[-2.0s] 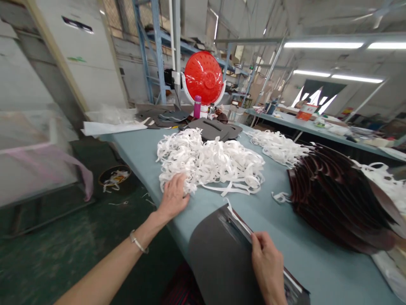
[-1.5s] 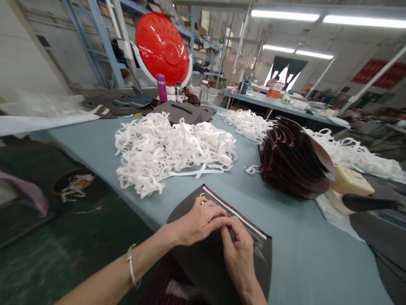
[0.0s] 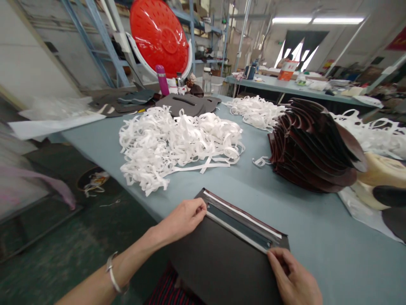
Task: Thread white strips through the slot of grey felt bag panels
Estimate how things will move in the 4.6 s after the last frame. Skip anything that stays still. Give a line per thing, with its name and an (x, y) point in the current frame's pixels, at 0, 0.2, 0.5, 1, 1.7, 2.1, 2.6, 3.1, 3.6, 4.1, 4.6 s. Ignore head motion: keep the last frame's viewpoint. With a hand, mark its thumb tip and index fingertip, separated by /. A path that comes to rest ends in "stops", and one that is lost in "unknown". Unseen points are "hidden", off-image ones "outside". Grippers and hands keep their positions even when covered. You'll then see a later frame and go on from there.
grey slotted bag panel: (223, 261) (223, 261) (223, 261) (223, 261) (223, 261) (223, 261) (216, 246) (204, 242) stops
narrow white strip: (236, 231) (234, 229) (236, 228) (242, 228) (248, 230) (231, 219) (217, 220) (213, 208) (214, 218) (199, 198) (210, 211)
left hand: (205, 210)/(205, 216) (202, 208)/(203, 213) (202, 208)/(202, 211) (204, 209)/(207, 210) (217, 239)/(222, 219) (223, 242)/(230, 221) (199, 202)/(199, 187) (205, 200)/(205, 189) (206, 203)/(204, 194) (204, 202)/(205, 193) (206, 204)/(214, 199)
right hand: (268, 253)/(267, 258) (267, 251)/(268, 260) (269, 250)/(269, 259) (273, 249)/(271, 258) (277, 253)/(275, 260) (252, 244)/(242, 233) (240, 225)/(235, 223) (238, 222)/(241, 228) (247, 239)/(254, 245) (216, 198)/(211, 198) (230, 224)/(221, 216)

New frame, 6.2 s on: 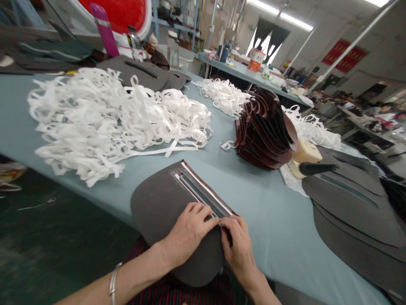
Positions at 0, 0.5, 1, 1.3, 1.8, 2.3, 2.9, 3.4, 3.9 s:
grey slotted bag panel: (178, 216) (184, 202) (191, 201) stops
narrow white strip: hidden hidden hidden (94, 167) (182, 204) (190, 190) (184, 220) stops
left hand: (213, 228)/(219, 222) (198, 224)/(199, 206) (141, 173)/(156, 167) (81, 177)/(93, 153) (86, 156)/(90, 147) (185, 193)/(191, 175) (150, 205)/(149, 210) (145, 199)/(148, 203) (145, 198)/(148, 198)

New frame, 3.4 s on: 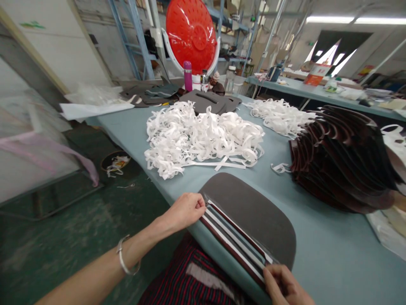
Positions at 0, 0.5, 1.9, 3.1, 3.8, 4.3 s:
narrow white strip: (235, 241) (235, 240) (237, 230) (219, 212) (239, 236) (240, 235)
left hand: (203, 207)/(204, 211) (202, 206)/(204, 207) (226, 238)/(232, 220) (213, 217)/(216, 204) (215, 217)/(222, 207) (217, 219)/(222, 208)

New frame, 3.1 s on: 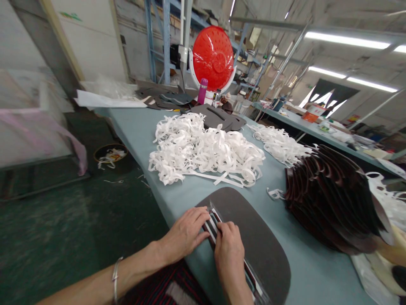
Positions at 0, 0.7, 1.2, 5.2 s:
narrow white strip: (214, 229) (229, 259) (232, 257) hidden
right hand: (223, 231)/(216, 229) outside/(244, 297) outside unknown

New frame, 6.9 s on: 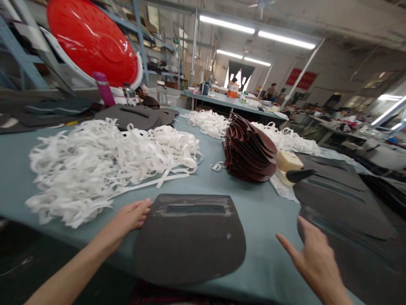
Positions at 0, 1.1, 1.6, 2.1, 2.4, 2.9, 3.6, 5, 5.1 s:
grey slotted bag panel: (190, 237) (190, 270) (186, 254) (189, 266) stops
wide white strip: (155, 181) (155, 181) (155, 181) (155, 181) (166, 177) (195, 189) (207, 228) (204, 222) (203, 222)
left hand: (156, 200)/(156, 205) (152, 234)/(157, 250) (161, 239)/(168, 226) (156, 189)/(160, 183) (162, 183)/(168, 176) (159, 181)/(164, 177) (183, 221)/(179, 228) (169, 214)/(161, 223) (169, 215)/(160, 222)

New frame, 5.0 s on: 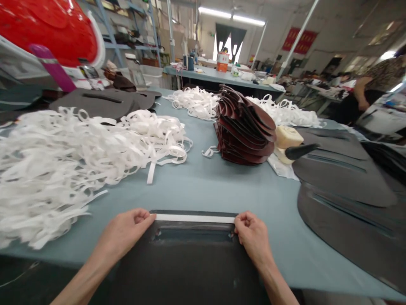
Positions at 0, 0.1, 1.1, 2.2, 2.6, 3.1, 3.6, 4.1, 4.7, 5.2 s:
wide white strip: (195, 219) (195, 218) (175, 219) (190, 229) (182, 216) (184, 208) stops
narrow white strip: hidden hidden hidden hidden hidden hidden (80, 207) (152, 226) (146, 240) (185, 242)
left hand: (154, 214)/(148, 223) (155, 214)/(147, 223) (156, 233)/(159, 217) (146, 230)/(161, 212) (146, 221)/(159, 207) (73, 226)/(91, 211) (57, 221)/(59, 203) (105, 218)/(92, 198) (174, 234)/(173, 246) (152, 237)/(152, 246)
right hand: (236, 219)/(236, 225) (237, 219)/(236, 225) (187, 212)/(195, 213) (229, 234)/(223, 230) (215, 214)/(215, 213) (122, 206)/(114, 208) (106, 204)/(103, 211) (179, 229)/(182, 236) (184, 239)/(189, 252) (214, 232)/(222, 249)

